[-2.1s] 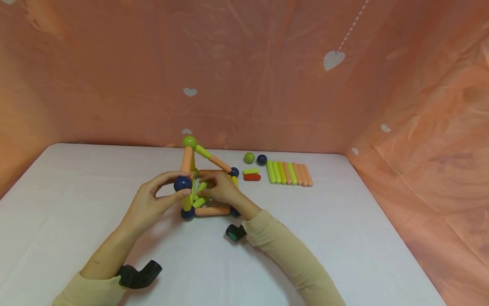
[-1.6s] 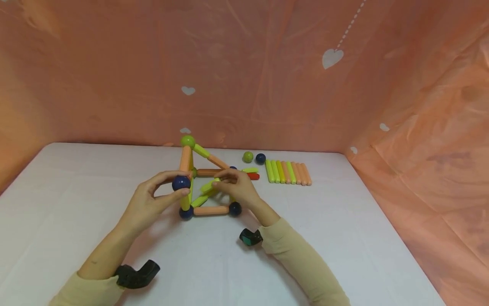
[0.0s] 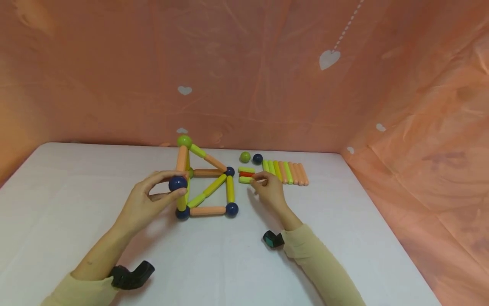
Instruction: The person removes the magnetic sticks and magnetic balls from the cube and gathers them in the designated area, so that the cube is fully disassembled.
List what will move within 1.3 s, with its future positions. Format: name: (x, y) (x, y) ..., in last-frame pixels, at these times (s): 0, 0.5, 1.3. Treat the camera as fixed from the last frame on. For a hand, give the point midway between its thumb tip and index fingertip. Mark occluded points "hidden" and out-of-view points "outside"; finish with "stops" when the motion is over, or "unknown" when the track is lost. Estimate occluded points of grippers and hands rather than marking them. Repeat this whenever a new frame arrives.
dark blue magnetic ball: (177, 184) (178, 184) (179, 195)
long peach magnetic stick: (182, 159) (182, 159) (172, 172)
green magnetic ball: (184, 141) (186, 141) (167, 151)
left hand: (181, 182) (176, 146) (171, 151)
right hand: (248, 181) (226, 203) (223, 200)

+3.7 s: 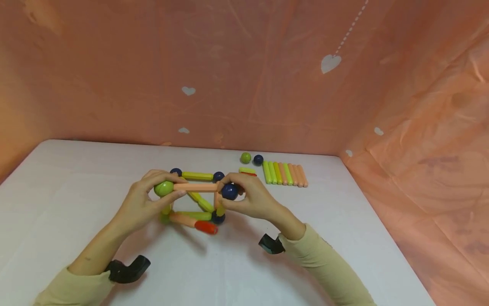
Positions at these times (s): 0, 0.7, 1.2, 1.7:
dark blue magnetic ball: (230, 191) (233, 187) (250, 181) (244, 167)
right hand: (216, 196) (225, 182) (242, 179) (241, 166)

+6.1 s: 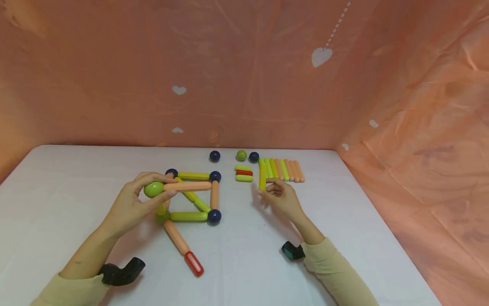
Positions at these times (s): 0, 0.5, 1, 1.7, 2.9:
long yellow-green magnetic stick: (263, 176) (277, 174) (290, 172) (303, 170) (302, 166)
right hand: (259, 188) (273, 184) (285, 182) (305, 175) (278, 169)

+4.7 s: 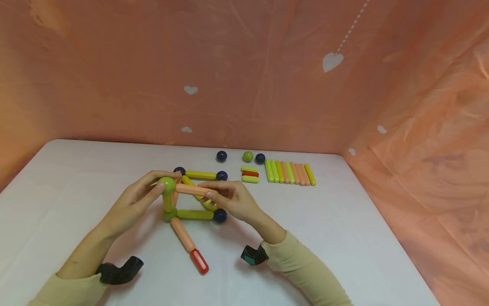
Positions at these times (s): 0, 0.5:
long peach magnetic stick: (196, 190) (230, 192)
right hand: (200, 193) (228, 192)

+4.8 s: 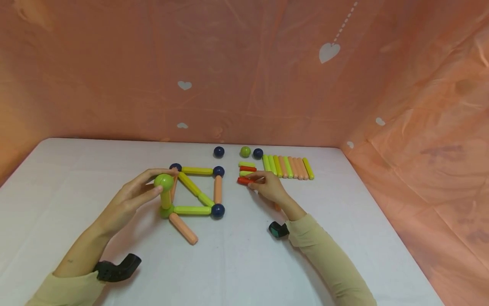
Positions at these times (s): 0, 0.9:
right hand: (244, 181) (224, 187)

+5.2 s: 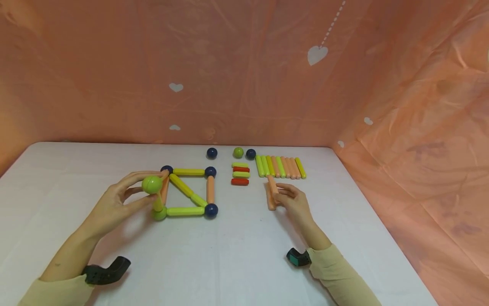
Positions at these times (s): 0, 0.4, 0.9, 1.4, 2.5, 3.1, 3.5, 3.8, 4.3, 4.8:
green magnetic ball: (152, 184) (152, 185) (155, 185) (155, 185) (212, 190) stops
left hand: (156, 186) (156, 187) (157, 184) (159, 182) (187, 203) stops
right hand: (273, 190) (274, 194) (236, 196) (205, 208) (207, 174) (212, 168) (207, 191) (206, 191) stops

